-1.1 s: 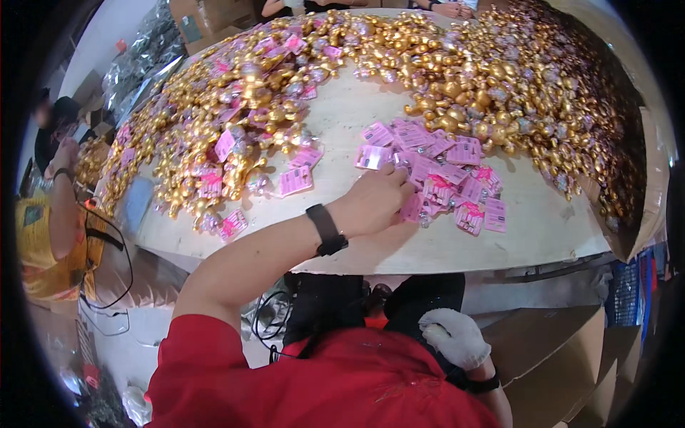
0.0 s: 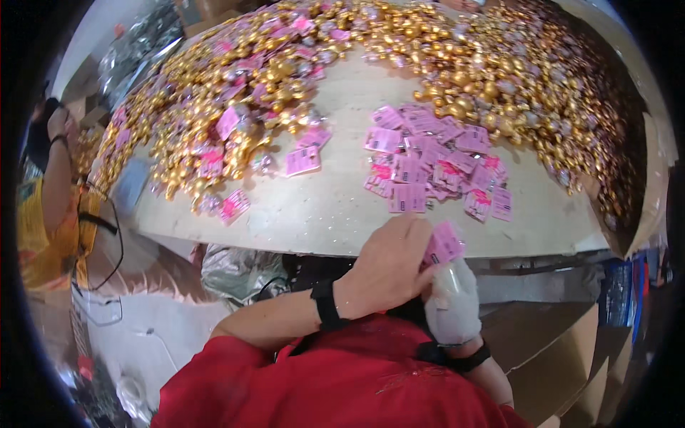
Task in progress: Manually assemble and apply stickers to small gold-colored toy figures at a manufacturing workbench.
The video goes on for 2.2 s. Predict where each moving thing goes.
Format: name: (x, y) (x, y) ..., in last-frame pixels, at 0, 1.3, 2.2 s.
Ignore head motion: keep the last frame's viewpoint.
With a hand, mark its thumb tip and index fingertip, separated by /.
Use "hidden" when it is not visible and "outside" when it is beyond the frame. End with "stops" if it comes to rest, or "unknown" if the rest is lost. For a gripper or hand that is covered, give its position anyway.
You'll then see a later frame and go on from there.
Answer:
left hand: (439, 268)/(430, 233) (454, 282)/(451, 277) (471, 280)/(482, 246)
right hand: (429, 277)/(423, 271) (442, 306)/(465, 248) (461, 285)/(467, 272)

